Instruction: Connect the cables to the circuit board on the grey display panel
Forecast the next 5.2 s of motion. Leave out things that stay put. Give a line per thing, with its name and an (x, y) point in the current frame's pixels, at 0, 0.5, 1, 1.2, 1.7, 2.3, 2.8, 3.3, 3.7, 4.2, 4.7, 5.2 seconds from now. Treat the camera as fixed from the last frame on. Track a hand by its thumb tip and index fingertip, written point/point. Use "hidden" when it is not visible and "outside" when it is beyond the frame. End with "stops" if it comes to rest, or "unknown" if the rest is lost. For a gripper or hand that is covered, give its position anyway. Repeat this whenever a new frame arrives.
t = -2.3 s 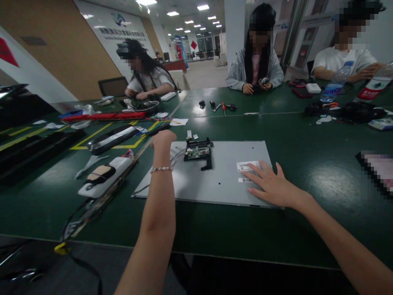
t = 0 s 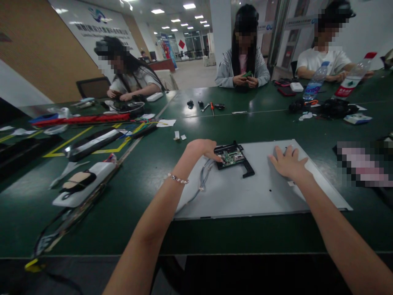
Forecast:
circuit board in black bracket: (231, 157) (240, 163) (241, 167) stops
small white tape piece: (183, 137) (183, 137) (183, 137) (183, 137) (184, 137) (185, 136) hidden hidden hidden hidden (258, 158) (260, 155)
left hand: (222, 163)/(217, 150) (230, 169)/(225, 155) unknown

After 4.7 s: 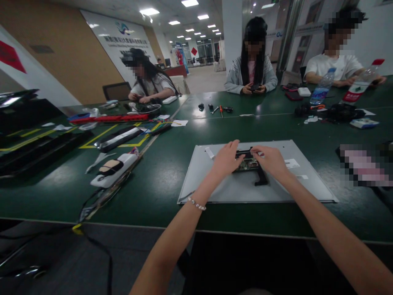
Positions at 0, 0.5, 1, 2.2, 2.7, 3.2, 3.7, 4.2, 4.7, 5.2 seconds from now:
long white tape strip: (210, 153) (210, 153) (210, 153) (210, 154) (214, 152) (214, 150) (220, 165) stops
small white tape piece: (260, 153) (262, 151) (241, 148) hidden (237, 150) stops
left hand: (242, 156)/(239, 144) (238, 170)/(233, 146) unknown
right hand: (255, 154)/(249, 151) (258, 151)/(254, 151) (242, 149)/(236, 147) (242, 152)/(236, 151) (245, 149)/(237, 144) (246, 153)/(238, 148) (232, 176)/(222, 172) (230, 173)/(226, 174) stops

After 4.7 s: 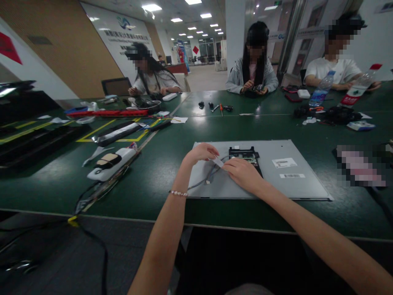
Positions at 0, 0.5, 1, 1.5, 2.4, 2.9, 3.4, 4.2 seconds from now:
grey display panel: (249, 169) (249, 169) (249, 169) (249, 169) (249, 169) (249, 169) (221, 165) (203, 159)
circuit board in black bracket: (245, 157) (245, 157) (245, 157) (245, 157) (245, 157) (236, 163) (211, 158) (199, 152)
long white tape strip: (219, 162) (219, 163) (218, 164) (221, 165) (218, 168) (202, 162) (179, 154) (179, 154)
left hand: (214, 158)/(219, 157) (214, 159)/(219, 158) (214, 159)/(220, 156) (218, 164)/(220, 162) (226, 162)/(221, 157) (236, 153)/(236, 154) (241, 156)/(242, 152) (210, 161)/(203, 149)
right hand: (228, 171)/(222, 171) (227, 172)/(225, 172) (227, 171)/(224, 171) (226, 171)/(223, 172) (295, 178)/(287, 163) (298, 186)/(288, 169) (267, 179)/(261, 165) (238, 171)/(237, 159)

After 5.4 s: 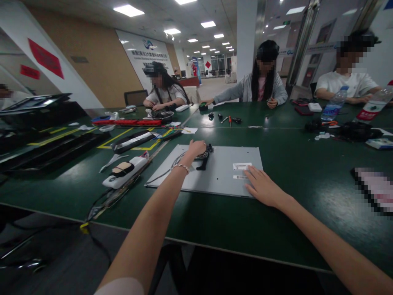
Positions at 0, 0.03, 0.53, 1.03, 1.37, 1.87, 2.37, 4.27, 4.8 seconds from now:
grey display panel: (210, 170) (210, 170) (210, 170) (210, 170) (210, 170) (210, 170) (210, 170) (242, 177) (246, 170)
long white tape strip: (190, 167) (190, 167) (188, 162) (187, 166) (188, 165) (192, 151) (195, 141) stops
left hand: (203, 146)/(205, 148) (203, 146)/(205, 148) (185, 153)/(185, 151) (183, 163)/(186, 158) (180, 158)/(180, 159) unknown
right hand: (246, 186)/(245, 172) (245, 186)/(245, 172) (244, 187)/(243, 173) (244, 188)/(243, 174) (244, 189)/(244, 174) (244, 188)/(243, 174) (245, 189)/(243, 174) (296, 159)/(296, 153) (300, 163)/(306, 155)

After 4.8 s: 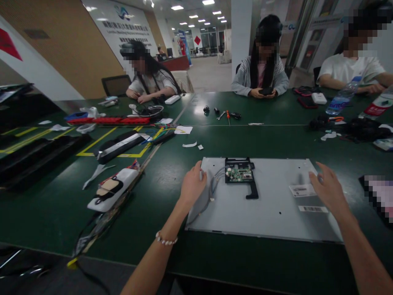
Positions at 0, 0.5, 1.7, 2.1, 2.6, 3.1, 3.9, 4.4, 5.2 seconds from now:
grey display panel: (259, 197) (261, 195) (277, 206) stops
circuit board in black bracket: (239, 173) (239, 173) (254, 177) (265, 186) (264, 189) stops
long white tape strip: (190, 145) (190, 145) (190, 145) (190, 145) (190, 145) hidden hidden (235, 164) (248, 173)
small white tape piece: (200, 147) (200, 147) (200, 147) (200, 147) (200, 147) (200, 147) hidden hidden (257, 164)
left hand: (204, 173)/(202, 163) (206, 174)/(206, 165) (246, 186)/(249, 162) (258, 198)/(260, 172) (259, 204)/(258, 173) (204, 152)/(198, 145) (204, 150)/(204, 151) (236, 169)/(236, 170) (241, 177)/(243, 175)

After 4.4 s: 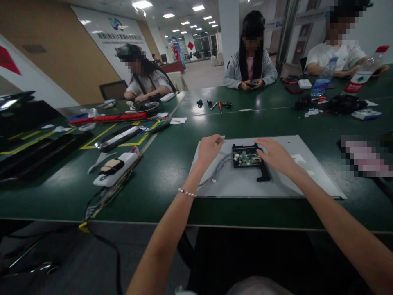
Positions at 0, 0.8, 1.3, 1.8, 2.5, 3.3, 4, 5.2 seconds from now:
long white tape strip: (221, 138) (232, 143) (224, 144) (216, 146) (216, 146) (220, 148) (220, 152) (223, 164)
small white tape piece: hidden (243, 140) (251, 140) (255, 143) (252, 145) stops
left hand: (222, 142)/(222, 144) (226, 148)/(229, 147) (222, 153)/(224, 153) (239, 157)/(240, 150) (240, 160)/(240, 154) (218, 150)/(220, 142) (210, 146)/(214, 145) (217, 159)/(222, 160)
right hand: (259, 150)/(253, 142) (246, 141)/(242, 141) (254, 141)/(248, 141) (253, 143)/(249, 144) (251, 145)/(247, 146) (255, 145)/(250, 144) (257, 143)/(251, 142) (229, 171)/(227, 174)

